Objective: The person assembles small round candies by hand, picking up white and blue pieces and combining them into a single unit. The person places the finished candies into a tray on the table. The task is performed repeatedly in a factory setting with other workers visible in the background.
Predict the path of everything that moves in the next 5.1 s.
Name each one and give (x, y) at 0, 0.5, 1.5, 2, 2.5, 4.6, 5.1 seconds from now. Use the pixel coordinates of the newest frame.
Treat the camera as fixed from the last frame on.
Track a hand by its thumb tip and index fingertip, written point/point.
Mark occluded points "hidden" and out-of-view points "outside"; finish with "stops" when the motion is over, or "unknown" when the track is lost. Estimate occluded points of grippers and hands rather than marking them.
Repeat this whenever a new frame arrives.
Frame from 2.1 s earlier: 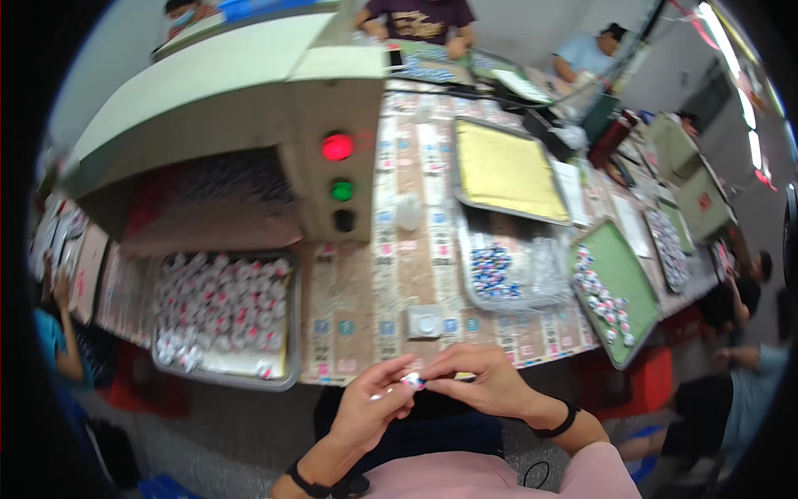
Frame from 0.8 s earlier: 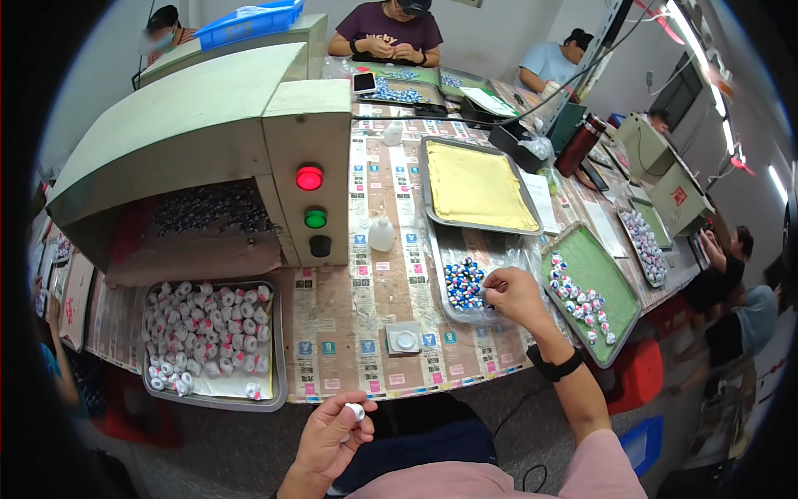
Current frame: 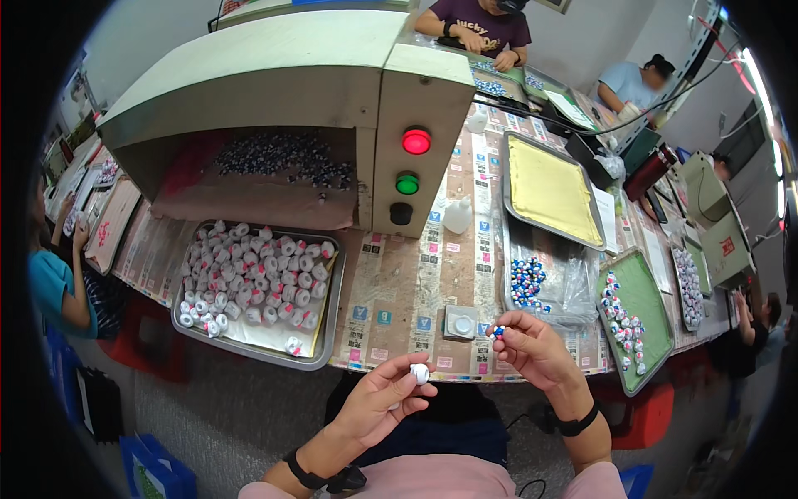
white round candy piece: (419, 373) (420, 374) (433, 374) (437, 382) (600, 309) hidden hidden
small blue candy piece: (497, 332) (476, 328) (446, 371) (446, 382) (605, 307) hidden hidden
white round candy piece: (394, 405) hidden hidden (400, 393) (391, 410) (412, 408) (401, 410)
left hand: (410, 377)/(422, 357) (409, 378)/(419, 359) (423, 378)/(437, 361) (432, 385)/(441, 372) (396, 380)/(414, 383) (406, 399)/(417, 392) (394, 403)/(406, 393)
right hand: (509, 331)/(497, 324) (487, 332)/(483, 324) (457, 375)/(453, 363) (455, 387)/(450, 378) (604, 318)/(606, 313) (572, 277)/(576, 259) (592, 254)/(594, 252)

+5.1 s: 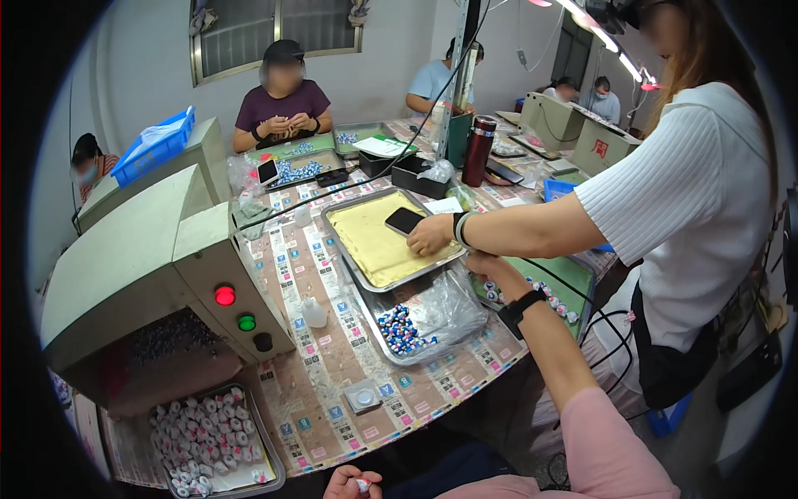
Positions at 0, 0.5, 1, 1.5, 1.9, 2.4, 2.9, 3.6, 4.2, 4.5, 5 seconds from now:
white round candy piece: (362, 485) (363, 484) (367, 483) (375, 480) (377, 481) (374, 482) (366, 475) (340, 457) (340, 462) (341, 462) (346, 454)
small blue candy piece: hidden (447, 306) (439, 325) (439, 331) (435, 337) (432, 341) (416, 363) (376, 394) (360, 397) (357, 397) (351, 446)
left hand: (351, 483)/(357, 471) (355, 481)/(361, 470) (357, 481)/(362, 471) (361, 479)/(368, 470) (363, 479)/(369, 473) (363, 480)/(371, 472) (363, 473)/(375, 458) (342, 458)/(352, 441) (353, 463)/(355, 449) (356, 464)/(357, 448) (358, 458)/(358, 443)
right hand: (459, 260)/(461, 256) (443, 313)/(441, 305) (438, 333)/(432, 323) (437, 340)/(432, 329) (433, 345)/(429, 335) (432, 348)/(428, 338) (430, 364)/(420, 355) (394, 395)/(388, 383) (380, 394)/(375, 388) (377, 394)/(372, 389) (379, 442)/(372, 433)

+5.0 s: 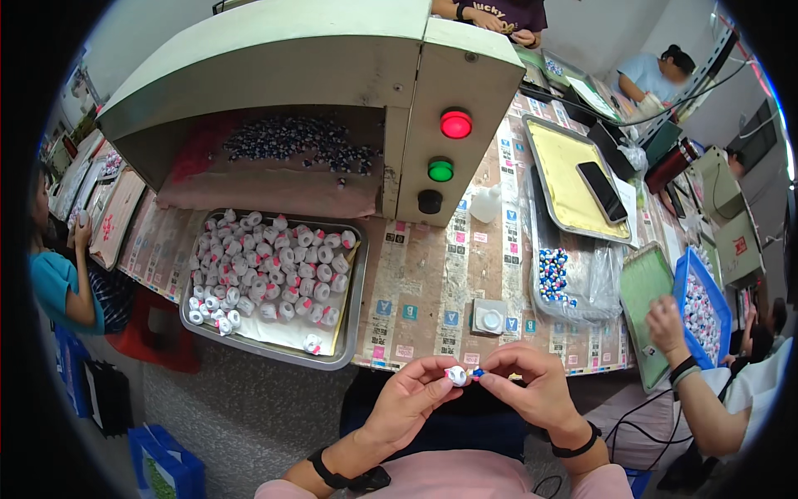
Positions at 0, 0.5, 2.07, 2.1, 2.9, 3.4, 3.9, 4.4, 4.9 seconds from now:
white round candy piece: (456, 375) (462, 382) (560, 353) (563, 352) (632, 319) (636, 321) (641, 307) stops
small blue candy piece: (476, 373) (472, 382) (570, 357) (575, 356) (637, 325) (645, 320) (641, 300) stops
handful of white candy pieces: hidden hidden hidden hidden hidden (262, 304) (256, 305) (259, 324) (420, 379)
small blue candy piece: hidden hidden hidden hidden hidden hidden hidden (567, 283) (540, 333)
left hand: (448, 380)/(455, 363) (455, 391)/(457, 373) (294, 299)/(270, 257) (285, 295)/(262, 253) (256, 293)/(257, 285) (273, 293)/(271, 284) (271, 291)/(272, 283) (245, 280)/(259, 277) (427, 347)/(448, 338)
right hand: (487, 377)/(486, 364) (478, 391)/(478, 377) (564, 365)/(569, 354) (568, 364)/(573, 353) (631, 326)/(636, 320) (638, 323)/(644, 317) (580, 300)/(580, 290) (566, 291)/(568, 283) (541, 341)/(542, 325)

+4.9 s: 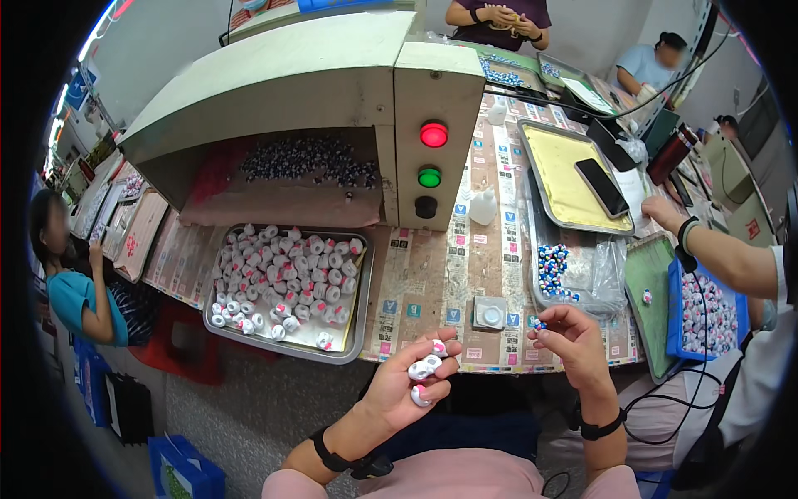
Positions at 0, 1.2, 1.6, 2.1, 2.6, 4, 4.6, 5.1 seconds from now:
handful of white candy pieces: (423, 372) (425, 393) (427, 394) (438, 375) (443, 379) (410, 389) (418, 393) (385, 386)
white round candy piece: (438, 348) (440, 363) (443, 362) (460, 368) (471, 375) (642, 330) (651, 331) (651, 331)
small blue candy piece: (540, 326) (490, 312) (491, 319) (470, 367) (481, 376) (643, 321) (653, 325) (653, 325)
left hand: (428, 340)/(448, 332) (431, 356)/(457, 349) (434, 357)/(455, 351) (455, 369)/(465, 360) (461, 379)/(470, 371) (406, 363)/(432, 362) (409, 372)/(433, 367) (378, 376)/(397, 357)
right hand: (541, 334)/(541, 319) (500, 314)/(497, 306) (501, 327)/(498, 316) (482, 374)/(477, 359) (482, 385)/(479, 371) (635, 323)/(638, 314) (567, 284)/(564, 271) (567, 276)/(567, 267)

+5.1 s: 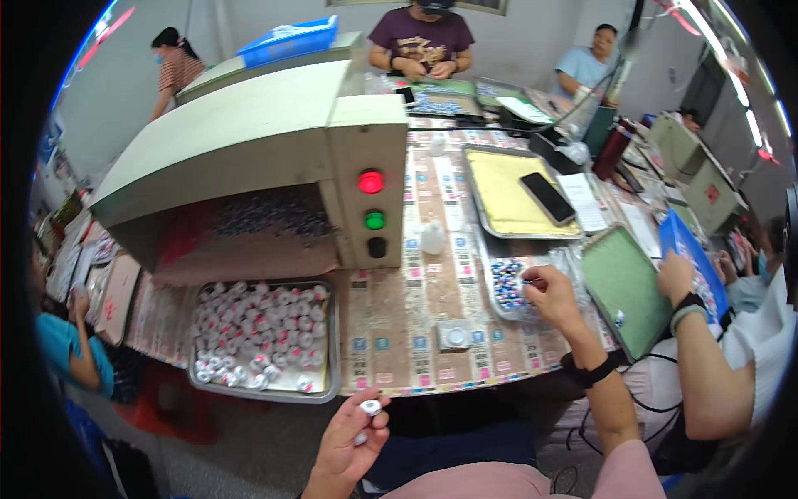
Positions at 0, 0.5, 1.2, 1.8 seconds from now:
handful of white candy pieces: (367, 418) (392, 413) (404, 406) (421, 400)
small blue candy piece: (524, 283) (505, 321) (461, 338) (442, 388)
left hand: (358, 409)/(373, 390) (383, 404)/(401, 391) (397, 403)/(409, 389) (421, 402)/(428, 381)
right hand: (526, 289)/(524, 280) (514, 323)/(505, 313) (467, 342)/(462, 333) (451, 392)/(446, 379)

